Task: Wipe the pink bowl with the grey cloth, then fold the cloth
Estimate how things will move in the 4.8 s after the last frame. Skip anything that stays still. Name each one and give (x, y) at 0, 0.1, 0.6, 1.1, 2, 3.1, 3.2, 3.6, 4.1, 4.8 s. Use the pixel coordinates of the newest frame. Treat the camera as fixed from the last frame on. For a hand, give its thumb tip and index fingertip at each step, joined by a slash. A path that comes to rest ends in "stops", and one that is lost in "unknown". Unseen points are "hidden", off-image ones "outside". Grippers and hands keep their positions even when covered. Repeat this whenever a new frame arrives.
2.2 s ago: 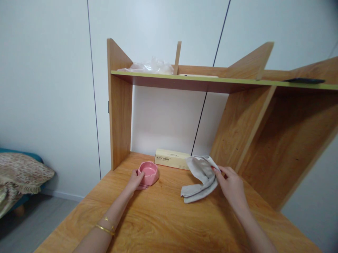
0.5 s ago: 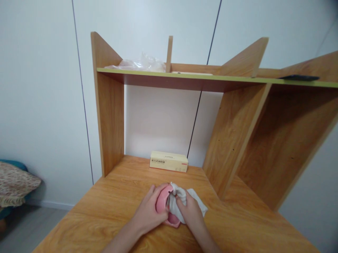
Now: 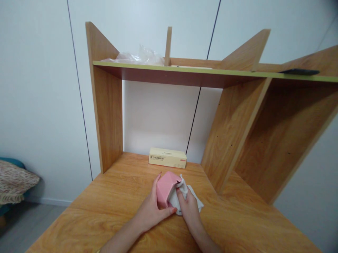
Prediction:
pink bowl: (167, 189) (167, 190) (168, 198) (168, 193) (168, 192) (167, 188) (167, 191) (168, 196) (169, 188) (165, 192)
left hand: (174, 208)/(159, 174) (173, 207)/(159, 175) (171, 211)/(164, 179) (173, 209)/(159, 174) (168, 205)/(161, 177) (168, 203)/(161, 177) (168, 206)/(162, 179) (171, 211)/(164, 179) (169, 205)/(161, 177) (164, 201)/(162, 183)
right hand: (179, 189)/(177, 186) (178, 190)/(176, 186) (181, 190)/(185, 174) (183, 190)/(185, 176) (180, 190)/(183, 174) (180, 187)/(186, 174) (180, 189)/(186, 174) (182, 193)/(183, 175) (180, 187)/(185, 174) (179, 189)/(186, 173)

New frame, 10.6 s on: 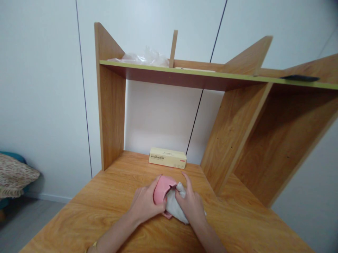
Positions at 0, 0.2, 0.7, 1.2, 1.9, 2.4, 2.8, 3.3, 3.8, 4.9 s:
pink bowl: (165, 194) (167, 196) (169, 189) (162, 189) (151, 180) (175, 173) (195, 187) stops
grey cloth: (176, 204) (178, 207) (176, 204) (182, 198) (160, 218) (160, 218) (160, 218) (160, 218) (160, 218) (159, 199)
left hand: (164, 200)/(161, 176) (166, 205)/(163, 177) (166, 199)/(162, 174) (155, 183)/(157, 181) (149, 176)/(150, 180) (155, 178)/(158, 185) (155, 181)/(158, 190) (153, 184)/(146, 198) (147, 218)/(145, 217) (139, 192)/(143, 187)
right hand: (178, 191)/(182, 175) (179, 191)/(182, 176) (180, 189)/(184, 175) (186, 185)/(188, 180) (162, 180)/(165, 179) (186, 175)/(182, 181) (207, 186)/(205, 191) (178, 199)/(178, 208) (184, 219)/(180, 214) (182, 203)/(181, 201)

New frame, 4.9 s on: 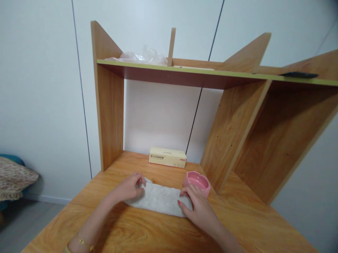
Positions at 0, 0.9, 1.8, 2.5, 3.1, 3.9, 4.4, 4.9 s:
grey cloth: (159, 199) (160, 194) (154, 199) (160, 209) (166, 199) (152, 200) (176, 206) (205, 211)
left hand: (139, 193)/(143, 187) (136, 182)/(137, 182) (134, 175)/(134, 177) (144, 201)/(151, 200) (146, 186)/(153, 182) (142, 183)/(142, 191) (141, 184)/(142, 191) (143, 189)/(148, 190)
right hand: (182, 203)/(181, 200) (189, 189)/(188, 192) (185, 188)/(183, 188) (185, 210)/(186, 207) (183, 179)/(182, 173) (167, 196)/(170, 197) (188, 209)/(199, 218) (215, 201)/(220, 205)

